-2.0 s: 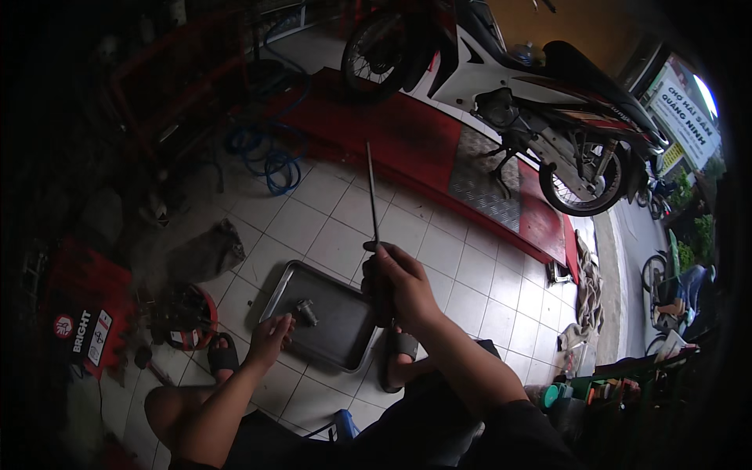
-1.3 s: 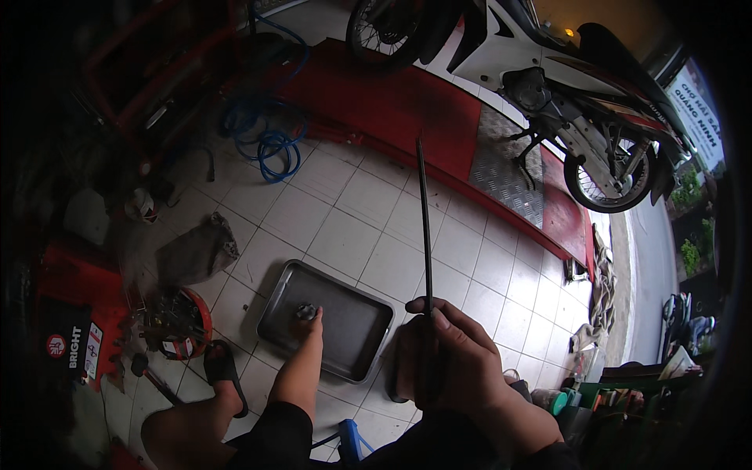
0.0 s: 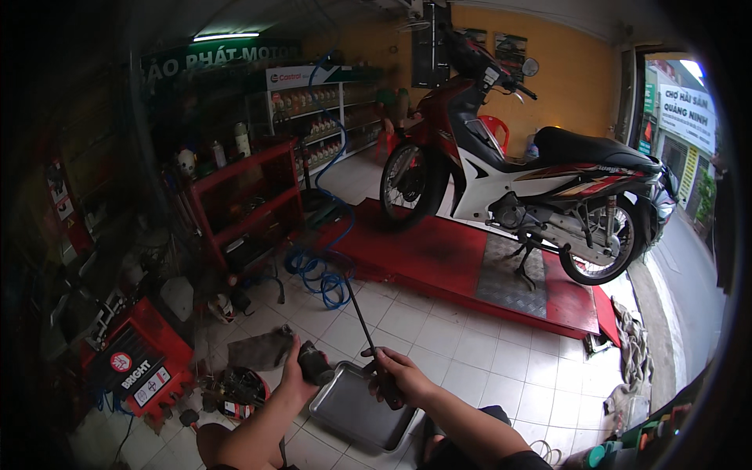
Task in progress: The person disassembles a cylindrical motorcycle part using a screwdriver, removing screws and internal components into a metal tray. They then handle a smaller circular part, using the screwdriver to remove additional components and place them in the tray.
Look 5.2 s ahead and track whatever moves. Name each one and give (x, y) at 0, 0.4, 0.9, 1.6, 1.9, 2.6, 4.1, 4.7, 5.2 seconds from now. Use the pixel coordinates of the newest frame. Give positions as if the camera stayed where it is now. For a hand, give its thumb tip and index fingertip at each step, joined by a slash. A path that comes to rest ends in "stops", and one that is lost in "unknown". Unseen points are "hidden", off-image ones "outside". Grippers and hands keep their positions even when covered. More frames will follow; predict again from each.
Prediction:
long screwdriver with dark red handle: (371, 345) (341, 392) (343, 402) (345, 404) (342, 398) (336, 430) (346, 411) (341, 411) (349, 410)
cylindrical metal starter motor: (313, 363) (301, 367) (295, 368) (299, 372) (291, 375) (302, 385) (320, 382) (324, 380) (328, 379)
left hand: (294, 335)/(311, 348) (282, 337)/(297, 348) (281, 339)/(291, 350) (289, 343)/(293, 352) (286, 345)/(290, 355) (304, 359)/(301, 366) (326, 356)/(321, 364) (331, 355)/(327, 362) (335, 357)/(328, 363)
right hand: (381, 350)/(367, 356) (352, 392)/(347, 408) (355, 406)/(356, 422) (356, 406)/(354, 424) (353, 408)/(356, 408) (336, 436)/(341, 436) (342, 416)/(342, 424) (339, 412)/(339, 424) (346, 416)/(339, 419)

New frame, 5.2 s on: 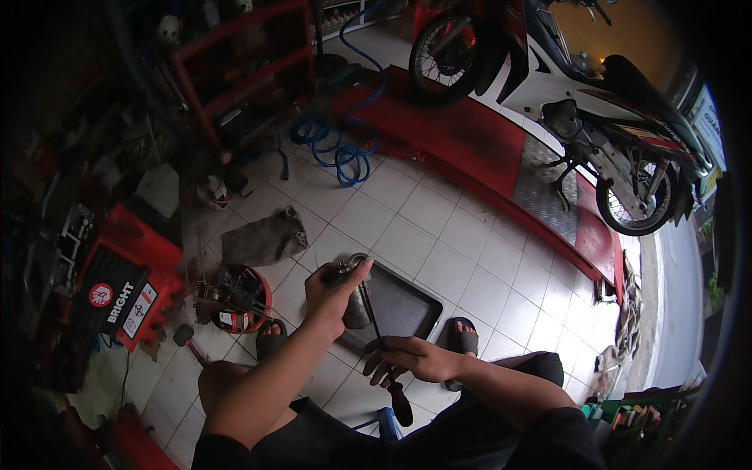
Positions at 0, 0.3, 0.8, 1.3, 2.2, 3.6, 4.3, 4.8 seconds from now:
long screwdriver with dark red handle: (381, 344) (392, 353) (388, 355) (388, 349) (388, 348) (427, 367) (422, 296) (389, 299)
cylindrical metal starter motor: (351, 296) (354, 297) (353, 297) (353, 297) (358, 297) (310, 288) (301, 279) (349, 294)
left hand: (364, 265)/(351, 272) (368, 265)/(356, 272) (367, 263)/(356, 269) (364, 262)/(355, 270) (372, 267)/(357, 274) (303, 238)/(304, 244) (279, 228)/(297, 247) (309, 252)/(344, 264)
right hand: (379, 355)/(366, 354) (379, 367)/(393, 365) (378, 369)/(382, 365) (379, 349)/(377, 365) (380, 345)/(388, 364) (415, 363)/(418, 368) (415, 297)/(411, 309) (354, 334)/(372, 316)

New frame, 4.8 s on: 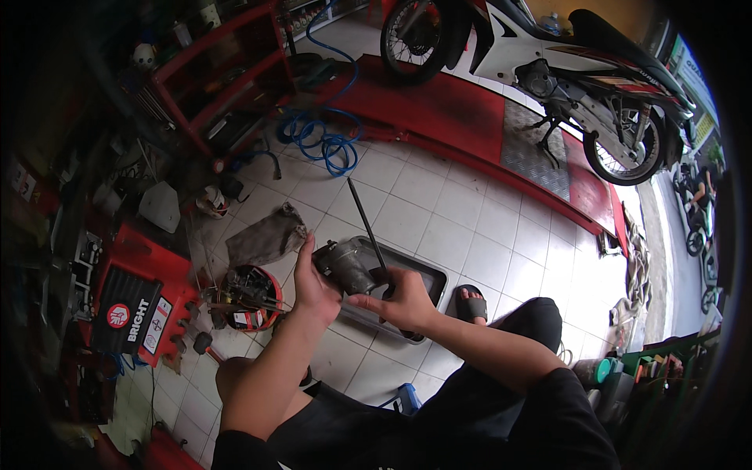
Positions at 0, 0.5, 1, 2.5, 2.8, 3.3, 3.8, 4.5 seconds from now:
long screwdriver with dark red handle: (384, 266) (381, 275) (378, 307) (381, 310) (384, 317) (372, 315) (374, 327) (384, 339)
cylindrical metal starter motor: (347, 267) (350, 273) (314, 271) (317, 269) (319, 270) (314, 268) (329, 277) (347, 284)
left hand: (303, 232)/(338, 240) (323, 235)/(352, 242) (291, 233)/(305, 245) (296, 229)/(306, 241) (300, 229)/(308, 239) (303, 228)/(305, 236) (330, 240)/(331, 247) (352, 249)/(351, 255)
right hand: (355, 302)/(372, 285) (367, 282)/(367, 308) (389, 316)/(385, 328) (392, 319)/(389, 334) (391, 317)/(383, 337) (379, 323)/(370, 327) (368, 348)/(358, 337) (380, 338)/(366, 347)

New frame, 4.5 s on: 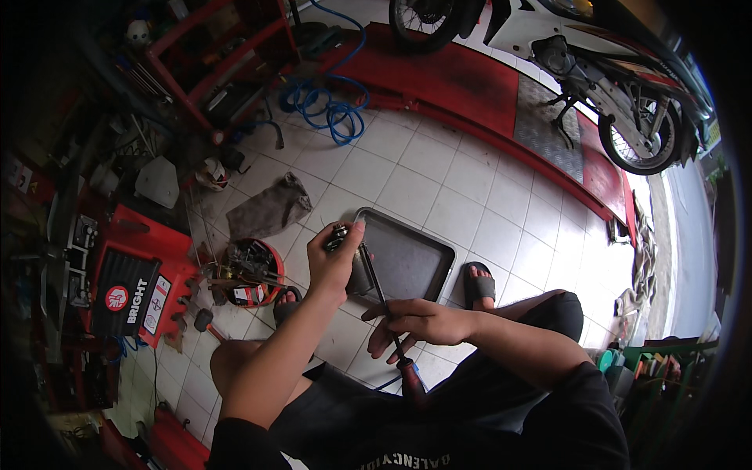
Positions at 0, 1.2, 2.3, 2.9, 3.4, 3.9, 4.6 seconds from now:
long screwdriver with dark red handle: (390, 323) (392, 321) (399, 317) (430, 272) (438, 273) (432, 273) (430, 270)
cylindrical metal starter motor: (351, 261) (355, 261) (352, 261) (375, 271) (374, 274) stops
left hand: (358, 223)/(357, 229) (364, 226)/(362, 231) (347, 216)/(349, 227) (395, 247)/(387, 247) unknown
right hand: (386, 322)/(370, 331) (384, 331)/(382, 332) (382, 326)/(403, 325) (402, 276)/(399, 274) (400, 276)/(399, 275) (400, 277)/(397, 276) (395, 280)/(395, 280)

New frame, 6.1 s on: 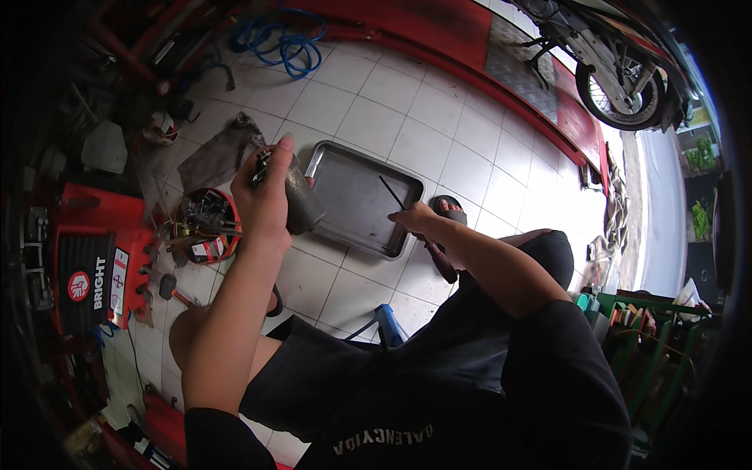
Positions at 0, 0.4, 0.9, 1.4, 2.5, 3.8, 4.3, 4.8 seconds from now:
long screwdriver with dark red handle: (416, 227) (397, 180) (413, 219) (404, 214) (408, 222) (422, 263) (402, 178) (331, 183)
cylindrical metal starter motor: (294, 196) (272, 192) (272, 178) (259, 173) (252, 173) (259, 184) (237, 186) (296, 200)
small screw: hidden (356, 175) (356, 175) (356, 175) (356, 199) hidden hidden hidden
left hand: (284, 139)/(287, 152) (249, 136)/(260, 152) (238, 119)/(255, 136) (217, 120)/(238, 132) (209, 119)/(233, 137) (217, 129)/(239, 142) (208, 131)/(234, 146) (265, 144)/(280, 164)
right hand: (389, 220)/(402, 227) (384, 180)/(378, 186) (400, 226)/(402, 221) (388, 220)/(393, 214) (403, 231)/(405, 230) (427, 274)/(428, 271) (407, 213)/(405, 198) (307, 243)/(324, 207)

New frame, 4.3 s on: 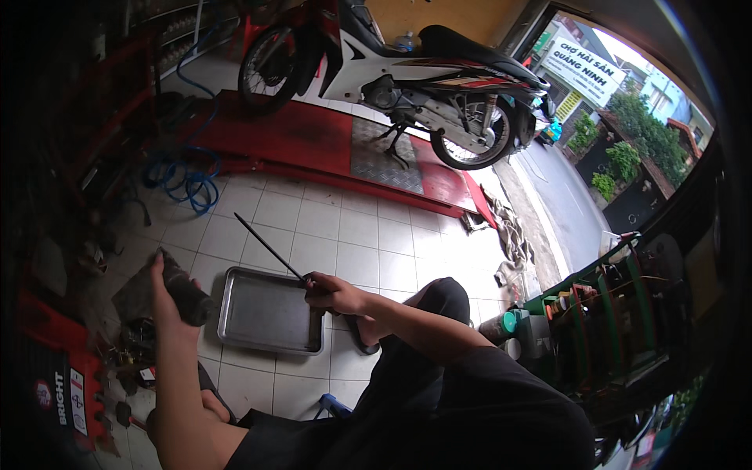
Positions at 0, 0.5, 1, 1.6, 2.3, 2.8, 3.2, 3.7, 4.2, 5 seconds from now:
long screwdriver with dark red handle: (301, 278) (251, 286) (272, 258) (270, 251) (273, 298) (273, 301) (274, 299) (276, 298) (278, 299) (264, 317)
cylindrical metal starter motor: (186, 295) (228, 306) (239, 283) (239, 270) (183, 266) (187, 273) (193, 272) (199, 274) (202, 272) (195, 286)
left hand: (163, 251)/(180, 265) (201, 263)/(212, 280) (217, 258)/(226, 259) (214, 241)/(243, 238) (146, 250)/(175, 235) (156, 245)/(179, 245) (167, 243)/(182, 247) (172, 248)/(186, 248) (168, 245)/(186, 247) (179, 250)/(192, 255)
right hand: (311, 303)/(307, 294) (244, 328)/(249, 307) (254, 302)/(261, 297) (256, 275)/(255, 297) (289, 303)/(275, 302) (293, 313)/(277, 305) (293, 311)/(277, 302) (295, 318)/(279, 299) (286, 320)/(268, 299) (270, 319)/(258, 320)

